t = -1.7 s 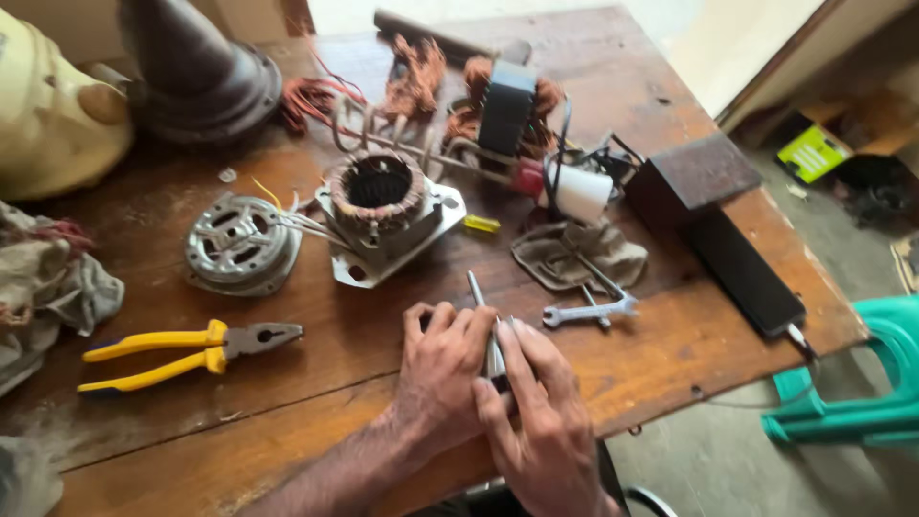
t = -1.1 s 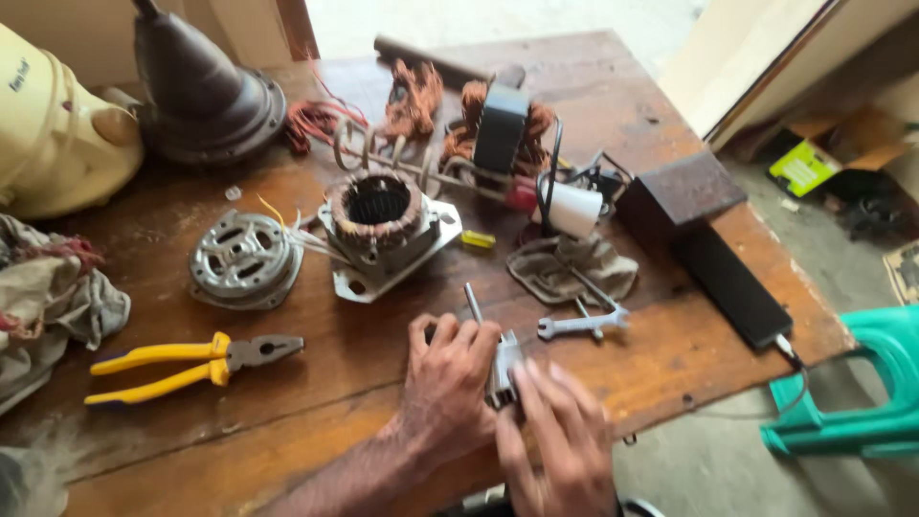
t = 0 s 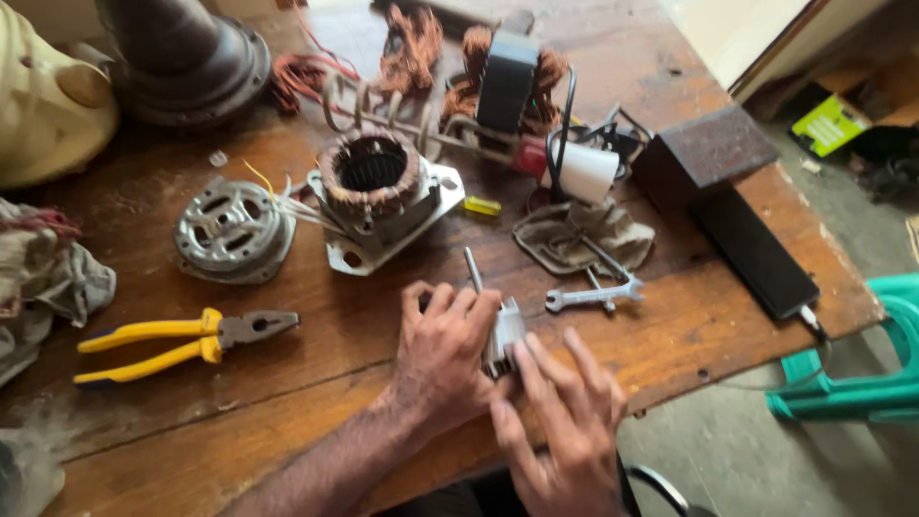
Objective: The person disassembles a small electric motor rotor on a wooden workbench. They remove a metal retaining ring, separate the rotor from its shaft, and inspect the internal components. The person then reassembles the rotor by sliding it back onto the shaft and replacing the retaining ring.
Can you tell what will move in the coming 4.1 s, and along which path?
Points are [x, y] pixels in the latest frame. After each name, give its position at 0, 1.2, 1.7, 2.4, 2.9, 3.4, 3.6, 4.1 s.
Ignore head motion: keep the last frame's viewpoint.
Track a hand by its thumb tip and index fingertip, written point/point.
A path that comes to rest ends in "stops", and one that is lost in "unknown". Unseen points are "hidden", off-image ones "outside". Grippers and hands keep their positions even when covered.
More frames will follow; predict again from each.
silver motor rotor with shaft: [501, 336] [504, 335] [480, 300] [471, 300] [475, 288] [460, 305] stops
left hand: [514, 361]/[491, 305] [531, 372]/[500, 312] [503, 331]/[480, 270] [492, 317]/[474, 264] [480, 319]/[466, 265] [477, 319]/[472, 270] [478, 324]/[465, 271] [476, 317]/[470, 268]
right hand: [493, 401]/[517, 341] [507, 387]/[528, 332] [485, 367]/[509, 305] [476, 341]/[490, 283] [465, 342]/[485, 282] [458, 340]/[475, 282] [458, 345]/[478, 285] [466, 346]/[479, 292]

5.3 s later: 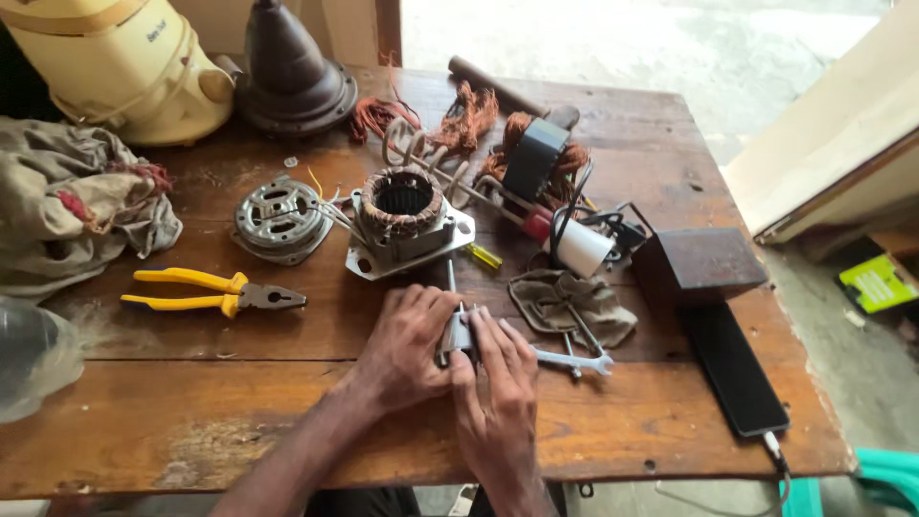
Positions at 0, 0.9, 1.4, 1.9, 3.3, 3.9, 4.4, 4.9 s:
silver motor rotor with shaft: [457, 335] [434, 334] [441, 347] stops
left hand: [465, 361]/[459, 305] [441, 364]/[427, 297] [445, 377]/[432, 309] [473, 387]/[447, 309] [456, 363]/[451, 309] [464, 368]/[451, 311] [461, 373]/[437, 307] [454, 374]/[439, 309]
right hand: [462, 357]/[480, 316] [432, 377]/[448, 324] [438, 393]/[459, 336] [460, 374]/[464, 343] [461, 399]/[455, 359] [459, 413]/[455, 363] [455, 414]/[457, 362] [447, 415]/[457, 360]

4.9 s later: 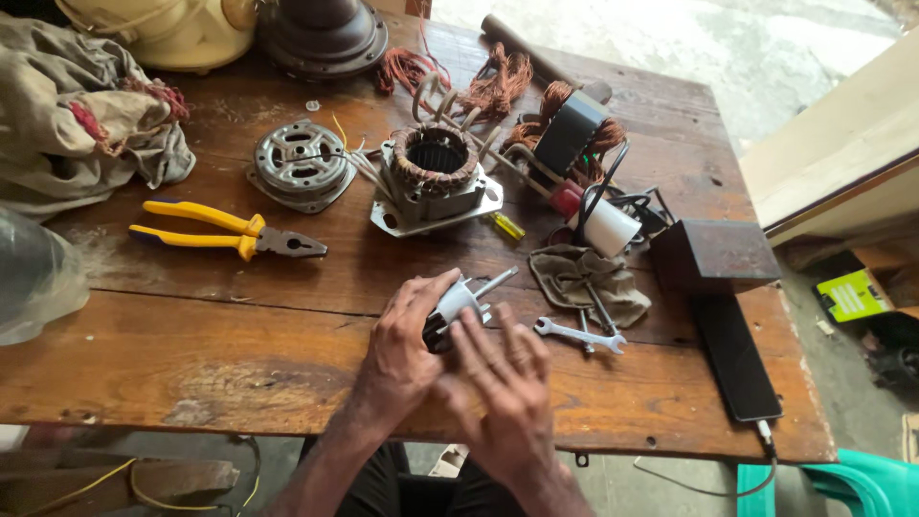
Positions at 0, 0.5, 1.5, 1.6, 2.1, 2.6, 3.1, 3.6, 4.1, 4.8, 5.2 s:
silver motor rotor with shaft: [454, 309] [452, 311] [451, 309] [451, 307] [462, 317] stops
left hand: [459, 334]/[452, 269] [466, 344]/[447, 271] [466, 345]/[446, 270] [466, 345]/[445, 271] [470, 352]/[457, 282] [456, 359]/[461, 286] [474, 357]/[458, 285] [458, 350]/[451, 287] [462, 344]/[451, 288] [452, 344]/[448, 288] [452, 340]/[447, 287]
right hand: [451, 371]/[466, 320] [479, 359]/[487, 317] [470, 371]/[474, 326] [462, 378]/[470, 324] [466, 355]/[484, 334] [470, 353]/[494, 331] [495, 351]/[502, 322] [494, 354]/[496, 333] stops

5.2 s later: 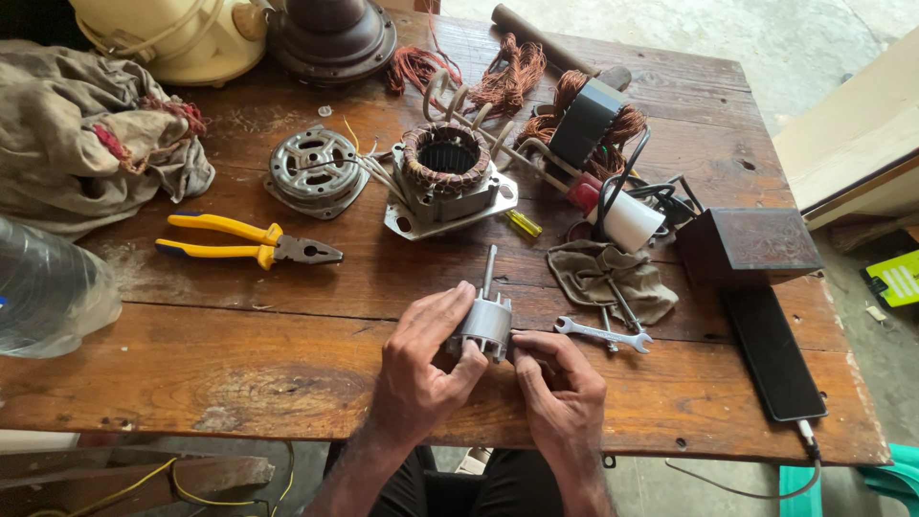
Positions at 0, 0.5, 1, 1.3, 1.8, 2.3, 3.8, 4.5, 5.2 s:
silver motor rotor with shaft: [485, 325] [489, 324] [477, 321] [462, 300] [450, 285] [453, 290] [493, 351] stops
small dark piece of sandpaper: hidden hidden [536, 332] [541, 330] [530, 336] [526, 337] [521, 340] stops
left hand: [473, 343]/[466, 289] [482, 345]/[472, 290] [459, 321]/[446, 274] [463, 318]/[434, 274] [467, 318]/[416, 260] [470, 321]/[429, 270] [510, 390]/[501, 303] stops
right hand: [520, 353]/[516, 337] [522, 352]/[520, 336] [539, 348]/[546, 325] [541, 346]/[553, 316] [539, 345]/[553, 312] [543, 345]/[540, 327] [529, 353]/[528, 335] stops

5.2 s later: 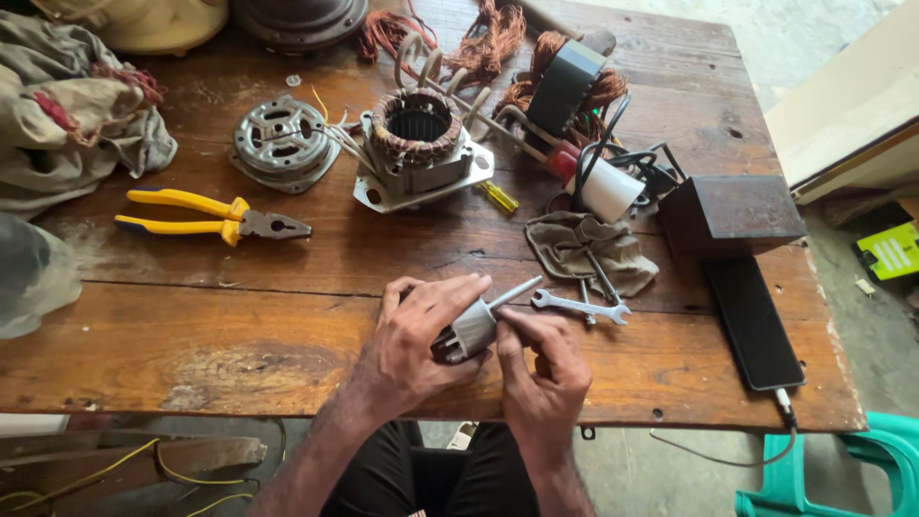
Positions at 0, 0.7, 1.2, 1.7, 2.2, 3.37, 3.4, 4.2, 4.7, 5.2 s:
silver motor rotor with shaft: [471, 327] [472, 330] [471, 331] [471, 324] [483, 348] [482, 343] [482, 341] [478, 336] [477, 322] [477, 331]
small dark piece of sandpaper: [498, 316] [497, 314] [500, 317] [502, 317] [508, 325] [508, 321] [508, 319] [503, 316] [588, 299] [565, 327]
left hand: [484, 359]/[484, 277] [485, 365]/[486, 280] [482, 365]/[489, 282] [494, 361]/[474, 276] [494, 385]/[486, 286] [498, 387]/[480, 303] [497, 386]/[477, 302] [501, 382]/[481, 295] [496, 374]/[480, 290] [487, 380]/[488, 297]
right hand: [504, 330]/[508, 310] [503, 326]/[504, 308] [506, 331]/[505, 316] [507, 328]/[509, 317] [512, 335]/[515, 328] [509, 329]/[514, 319] [508, 330]/[514, 320] [504, 330]/[510, 316] [589, 314]/[597, 297] [571, 340]/[569, 317]

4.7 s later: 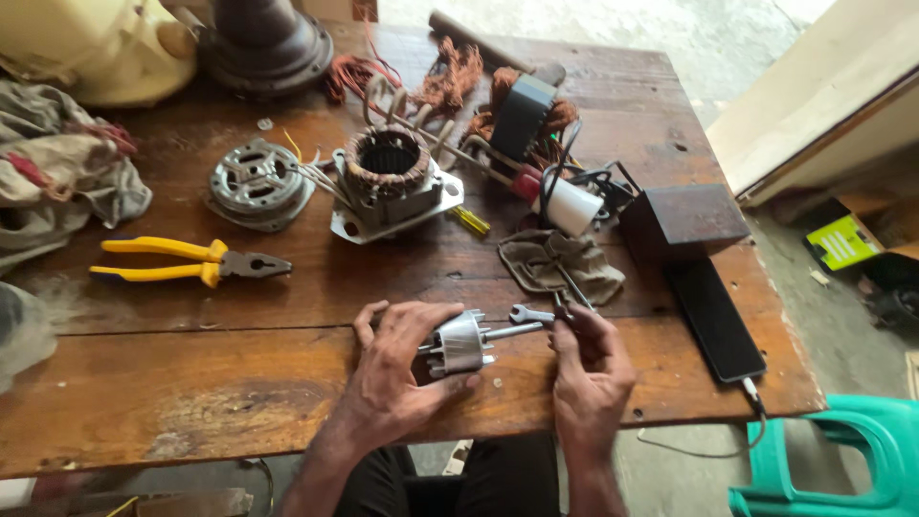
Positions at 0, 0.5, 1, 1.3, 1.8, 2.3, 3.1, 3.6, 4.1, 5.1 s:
silver motor rotor with shaft: [458, 345] [459, 353] [458, 341] [458, 339] [466, 315] [474, 311] [485, 324] [491, 309] [482, 328] [479, 326]
small dark piece of sandpaper: [561, 313] [542, 341] [538, 359] [536, 359] [535, 359] [551, 363] [585, 367] [598, 340] [528, 320] [511, 327]
left hand: [480, 394]/[459, 313] [472, 400]/[467, 319] [455, 386]/[462, 310] [468, 388]/[461, 310] [476, 332]/[471, 286] [484, 328]/[487, 290] [497, 363]/[505, 297] [499, 342]/[507, 278] [492, 373]/[504, 303] [486, 367]/[502, 301]
right hand: [564, 328]/[570, 310] [550, 354]/[546, 332] [539, 372]/[543, 344] [533, 365]/[544, 344] [537, 363]/[542, 345] [542, 361]/[548, 346] [570, 361]/[584, 343] [591, 351]/[613, 335] [530, 354]/[535, 314] [518, 345]/[518, 322]

